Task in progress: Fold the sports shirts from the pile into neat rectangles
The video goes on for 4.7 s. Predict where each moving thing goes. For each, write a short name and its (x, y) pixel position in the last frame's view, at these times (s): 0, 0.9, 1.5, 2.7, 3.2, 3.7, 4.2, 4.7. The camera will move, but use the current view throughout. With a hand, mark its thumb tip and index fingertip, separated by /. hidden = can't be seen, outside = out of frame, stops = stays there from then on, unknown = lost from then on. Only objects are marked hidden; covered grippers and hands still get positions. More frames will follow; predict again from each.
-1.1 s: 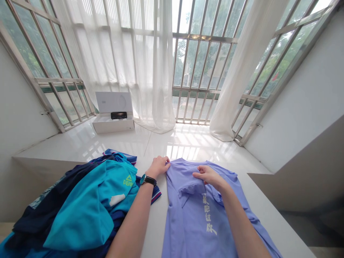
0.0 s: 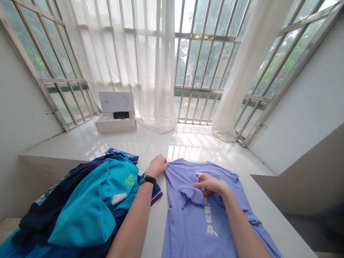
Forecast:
lavender sports shirt: (209, 215) (213, 215) (213, 220) (216, 236) (216, 232) (214, 228) stops
left hand: (168, 163)/(166, 164) (171, 163)/(170, 164) (177, 164)/(174, 165) (179, 203)/(176, 189) (177, 195)/(178, 191) (178, 197)/(179, 192) (181, 194)/(181, 194) (179, 196)/(183, 191)
right hand: (191, 186)/(200, 184) (197, 184)/(203, 183) (195, 181)/(202, 183) (196, 188)/(204, 186) (196, 187)/(204, 188) (197, 177)/(203, 178) (198, 175)/(202, 175) (198, 175)/(198, 175)

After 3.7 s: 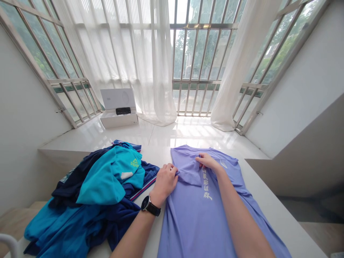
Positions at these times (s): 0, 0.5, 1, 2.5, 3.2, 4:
lavender sports shirt: (206, 198) (206, 198) (207, 197) (209, 203) (207, 231) (202, 223)
left hand: (176, 175)/(178, 172) (179, 173)/(179, 173) (177, 175)/(181, 171) outside outside outside/(165, 255)
right hand: (194, 160)/(199, 161) (195, 158)/(198, 158) (195, 159)/(195, 159) (198, 154)/(200, 148) (173, 199)/(178, 200) (173, 238)/(182, 234)

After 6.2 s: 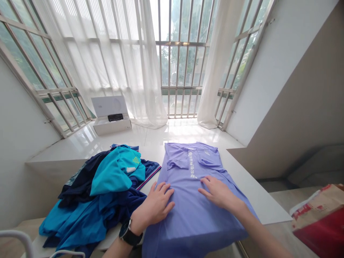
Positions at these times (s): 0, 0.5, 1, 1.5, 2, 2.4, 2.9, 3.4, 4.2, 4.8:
lavender sports shirt: (195, 190) (193, 182) (192, 179) (193, 179) (192, 175) stops
left hand: (173, 202)/(175, 191) (171, 159)/(177, 157) (169, 144)/(171, 143) (168, 142)/(168, 143) (171, 144)/(173, 144) (176, 150)/(176, 146) (176, 148)/(175, 146) (171, 147)/(173, 145) (168, 145)/(169, 145) (168, 144)/(170, 144)
right hand: (198, 189)/(199, 184) (185, 149)/(186, 148) (187, 150)/(187, 152) (189, 149)/(189, 152) (184, 160)/(189, 162) (186, 161)/(189, 162) (185, 152)/(186, 154) (186, 149)/(186, 150) (184, 151)/(188, 153) (186, 148)/(187, 150)

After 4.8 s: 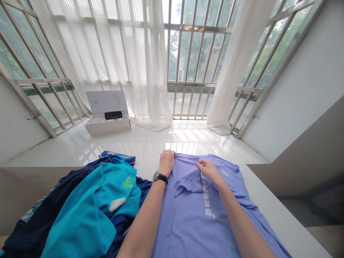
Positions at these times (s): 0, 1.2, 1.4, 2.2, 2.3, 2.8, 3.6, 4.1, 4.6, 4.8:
lavender sports shirt: (205, 211) (206, 209) (207, 209) (206, 215) (205, 215) (200, 220) (199, 220) (200, 218) (199, 225) (199, 224)
left hand: (173, 155)/(175, 156) (187, 167)/(186, 164) (189, 168)/(186, 162) (200, 179)/(193, 165) (199, 179)/(192, 165) (191, 181)/(183, 166) (190, 181)/(181, 166) (204, 169)/(198, 166) (199, 162)/(198, 163) (196, 161)/(196, 162)
right hand: (196, 164)/(198, 167) (201, 163)/(200, 164) (202, 162)/(202, 163) (216, 174)/(216, 169) (217, 185)/(221, 174) (207, 191)/(212, 178) (211, 192)/(211, 189) (219, 188)/(216, 189) (240, 178)/(235, 180) (234, 183)/(233, 183)

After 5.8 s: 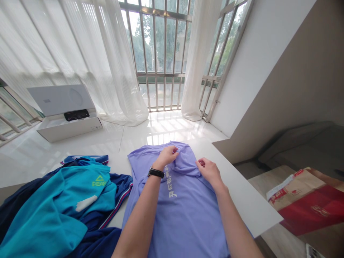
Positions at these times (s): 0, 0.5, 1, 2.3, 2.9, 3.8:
lavender sports shirt: (175, 199) (174, 199) (174, 199) (174, 196) (174, 196) (174, 215)
left hand: (178, 153)/(180, 151) (177, 159)/(178, 161) (182, 165)/(183, 162) (188, 146)/(185, 148) (181, 143)/(180, 144) (174, 172)/(175, 170)
right hand: (197, 162)/(198, 165) (199, 161)/(198, 163) (198, 161)/(198, 163) (193, 166)/(195, 168) (228, 213)/(223, 208) outside

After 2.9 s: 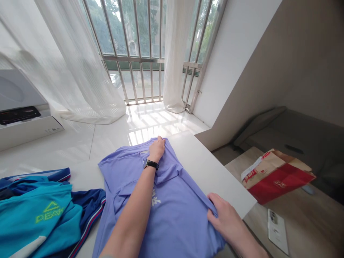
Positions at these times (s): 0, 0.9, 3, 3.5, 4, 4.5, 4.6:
lavender sports shirt: (157, 202) (157, 224) (160, 214) (158, 209) (159, 221) (162, 234) (164, 235)
left hand: (164, 140)/(162, 141) (156, 175)/(157, 172) (146, 160)/(145, 160) (146, 145)/(146, 147) (172, 168)/(173, 162) (179, 175)/(181, 177) (180, 170)/(182, 171)
right hand: (211, 209)/(207, 205) outside/(227, 257) unknown

